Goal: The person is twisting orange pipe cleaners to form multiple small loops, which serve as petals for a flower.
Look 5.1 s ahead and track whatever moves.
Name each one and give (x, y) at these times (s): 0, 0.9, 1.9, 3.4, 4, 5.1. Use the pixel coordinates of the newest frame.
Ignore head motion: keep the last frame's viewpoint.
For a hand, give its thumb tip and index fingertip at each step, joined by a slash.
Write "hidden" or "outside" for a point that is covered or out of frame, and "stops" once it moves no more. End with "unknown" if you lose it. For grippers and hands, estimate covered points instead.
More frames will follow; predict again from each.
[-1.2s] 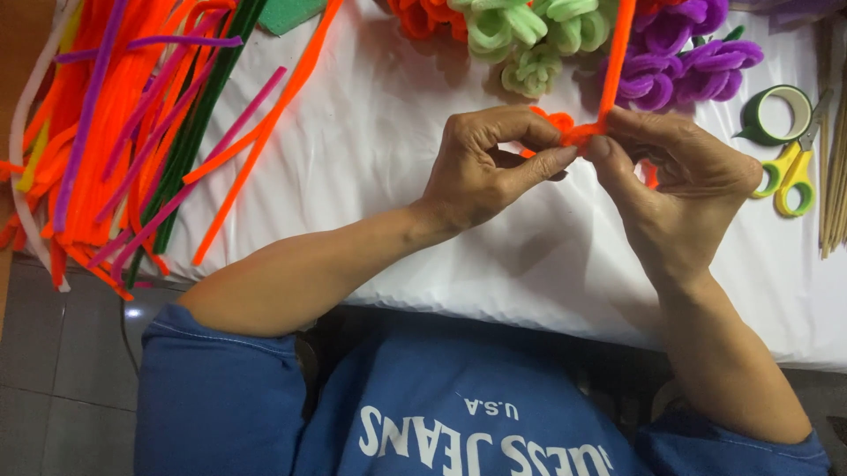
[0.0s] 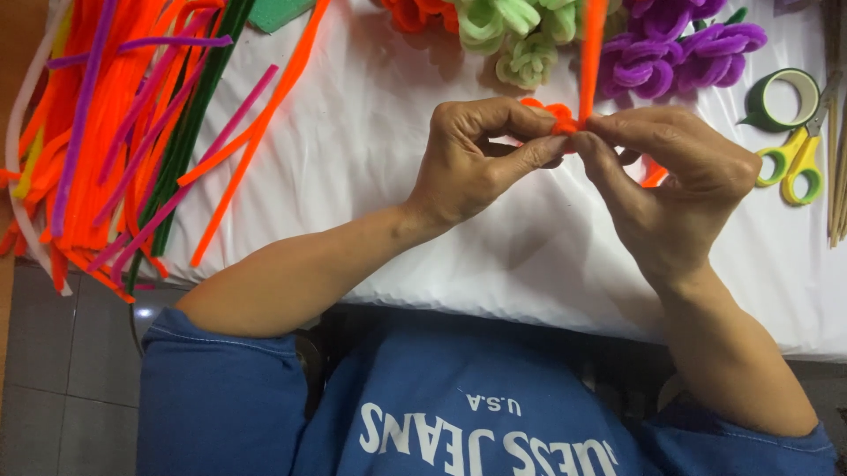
orange pipe cleaner with coiled end: (582, 116) (588, 124) (597, 112) (596, 115) (592, 118) (602, 117)
left hand: (565, 145)/(565, 135) (571, 155)/(568, 143) (572, 146)/(574, 121) (571, 145)/(565, 140) (576, 157)/(572, 128) (578, 157)/(581, 131)
right hand: (574, 129)/(591, 125) (581, 123)/(606, 112) (594, 120)/(612, 109) (589, 120)/(607, 103) (599, 118)/(599, 119) (593, 128)/(618, 122)

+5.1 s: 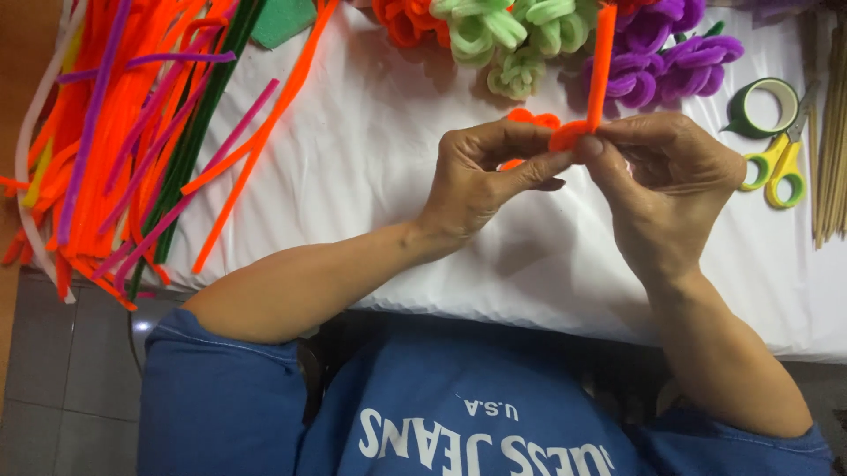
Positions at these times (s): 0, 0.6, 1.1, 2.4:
left hand: (565, 163)/(567, 139) (558, 153)/(553, 144) (563, 155)/(560, 131) (554, 149)/(556, 114)
right hand: (579, 136)/(603, 131) (576, 131)/(588, 124) (583, 132)/(594, 126) (579, 123)/(593, 113)

